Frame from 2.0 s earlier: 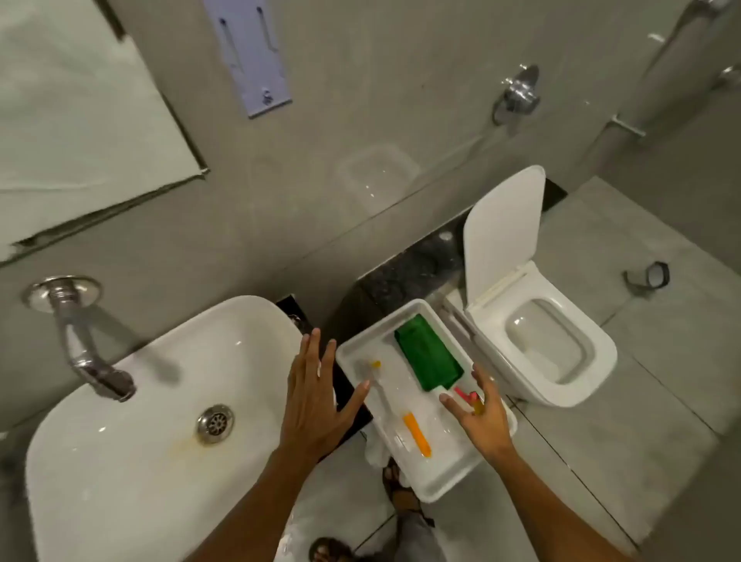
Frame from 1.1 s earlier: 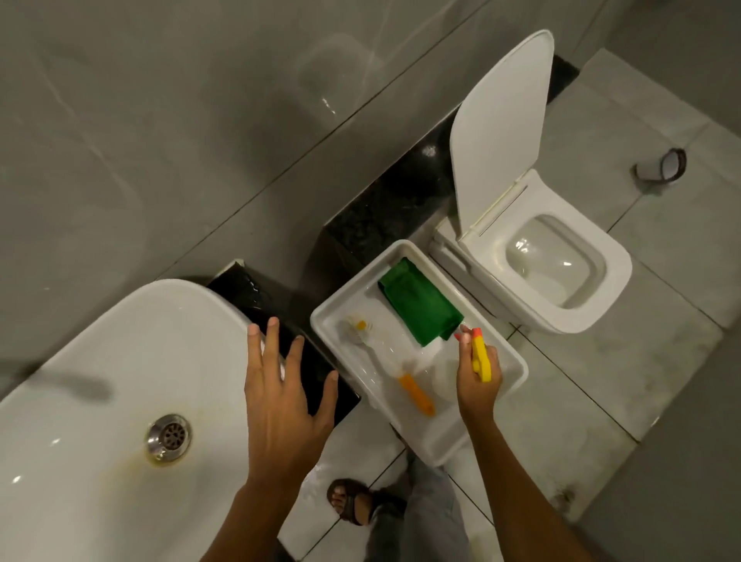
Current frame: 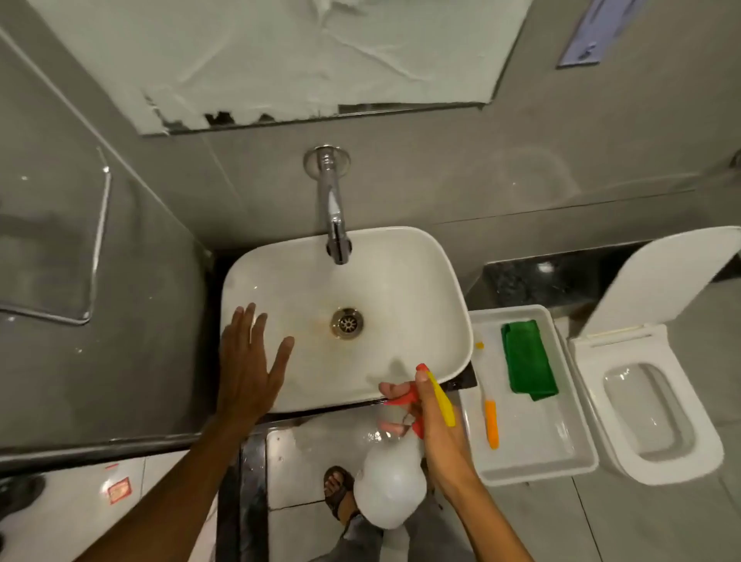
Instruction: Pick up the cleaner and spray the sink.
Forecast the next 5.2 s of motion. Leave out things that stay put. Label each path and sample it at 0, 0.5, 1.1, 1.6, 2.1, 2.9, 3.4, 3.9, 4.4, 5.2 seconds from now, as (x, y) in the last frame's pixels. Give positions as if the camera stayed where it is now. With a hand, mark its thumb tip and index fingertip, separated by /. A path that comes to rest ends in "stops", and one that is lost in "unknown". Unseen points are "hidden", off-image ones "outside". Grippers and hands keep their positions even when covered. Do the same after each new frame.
white spray bottle with yellow and red trigger: (401, 459) (365, 505) (418, 500) (371, 521) (354, 478) (410, 509) (362, 516) (383, 461) (476, 465) (553, 415)
left hand: (290, 337)/(264, 315) (274, 337)/(255, 317) (276, 339)/(259, 320) (273, 338)/(257, 321) (272, 337)/(258, 324) (272, 338)/(260, 326) (272, 338)/(259, 327) (272, 337)/(258, 328) (321, 351)/(298, 331) (499, 354)/(482, 312)
right hand: (421, 370)/(389, 394) (368, 399)/(350, 437) (442, 389)/(417, 432) (367, 402)/(357, 444) (359, 368)/(344, 404) (427, 401)/(403, 424) (355, 406)/(343, 419) (401, 375)/(393, 372) (489, 399)/(500, 387) (557, 393)/(552, 395)

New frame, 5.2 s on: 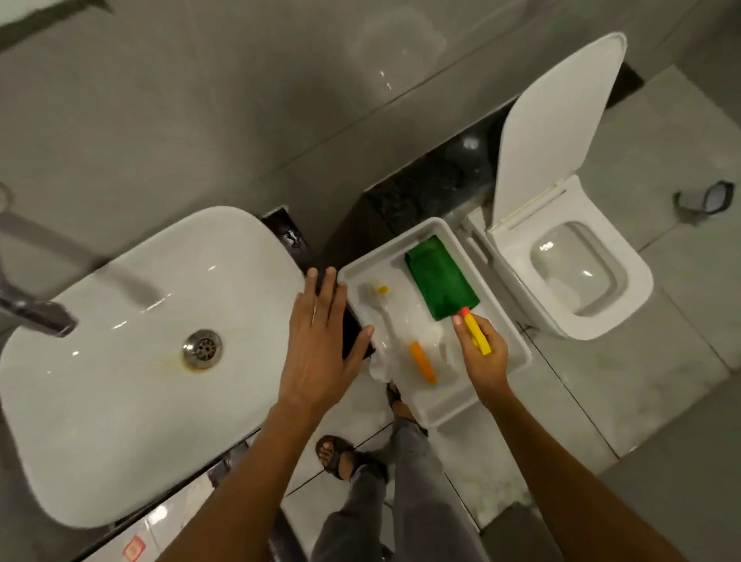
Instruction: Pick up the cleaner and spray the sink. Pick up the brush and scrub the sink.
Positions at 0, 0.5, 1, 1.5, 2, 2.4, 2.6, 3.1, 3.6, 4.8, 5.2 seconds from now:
white spray bottle with yellow and red trigger: (462, 345) (475, 355) (478, 361) stops
white scrub brush with orange handle: (402, 335) (402, 335) (402, 330) (398, 332) (386, 321) (219, 380) (156, 464) (163, 364) (106, 427) (154, 490) (124, 349)
left hand: (366, 323)/(334, 279) (376, 327)/(337, 291) (375, 327)/(335, 292) (375, 324)/(334, 288) (252, 357)/(214, 315) (49, 448)/(17, 429) (44, 440)/(12, 434) (43, 439)/(16, 428) (52, 433)/(29, 427) (36, 438)/(29, 429) (33, 440)/(31, 429)
right hand: (458, 323)/(457, 324) (472, 345)/(482, 335) (400, 364)/(418, 349) (409, 346)/(412, 347) (390, 346)/(395, 339) (226, 425)/(245, 378) (177, 476)/(209, 458) (175, 388)/(205, 363) (125, 429)/(153, 423) (171, 475)/(200, 499) (144, 352)/(170, 340)

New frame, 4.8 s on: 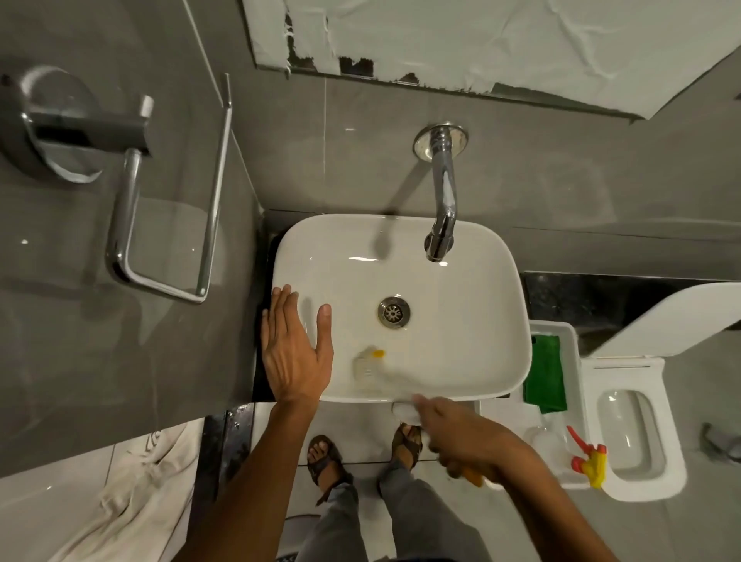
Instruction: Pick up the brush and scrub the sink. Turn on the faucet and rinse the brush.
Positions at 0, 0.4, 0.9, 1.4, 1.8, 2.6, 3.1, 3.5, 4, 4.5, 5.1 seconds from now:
white scrub brush with orange handle: (411, 400) (391, 283) (454, 390) (406, 319) (419, 358) (426, 328) (432, 332) (432, 343) (457, 372) (447, 362) (449, 363)
left hand: (322, 307)/(292, 293) (320, 306)/(292, 294) (316, 307)/(292, 296) (317, 308)/(294, 299) (333, 314)/(304, 303) (460, 241)/(428, 257) (443, 251)/(417, 254) (444, 250)/(434, 254) (447, 248)/(439, 235) stops
right hand: (414, 397)/(414, 427) (409, 295)/(410, 296) (467, 395)/(468, 422) (416, 332)/(415, 328) (438, 385)/(438, 373) (434, 347)/(441, 356) (441, 354)/(443, 364) (440, 361)/(441, 377) (453, 384)/(465, 408) (464, 375)/(444, 405) (464, 381)/(454, 416)

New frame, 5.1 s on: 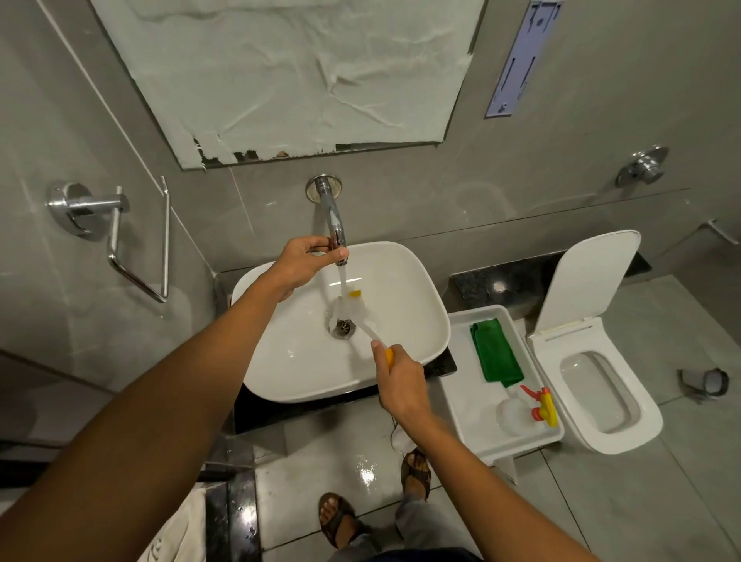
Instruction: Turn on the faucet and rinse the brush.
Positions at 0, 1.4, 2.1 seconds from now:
white scrub brush with orange handle: (369, 331) (373, 325) (507, 339)
left hand: (347, 251)/(342, 246) (350, 247)/(330, 253) (469, 309)/(436, 287)
right hand: (382, 340)/(386, 371) (379, 332)/(384, 355) (520, 357)/(508, 377)

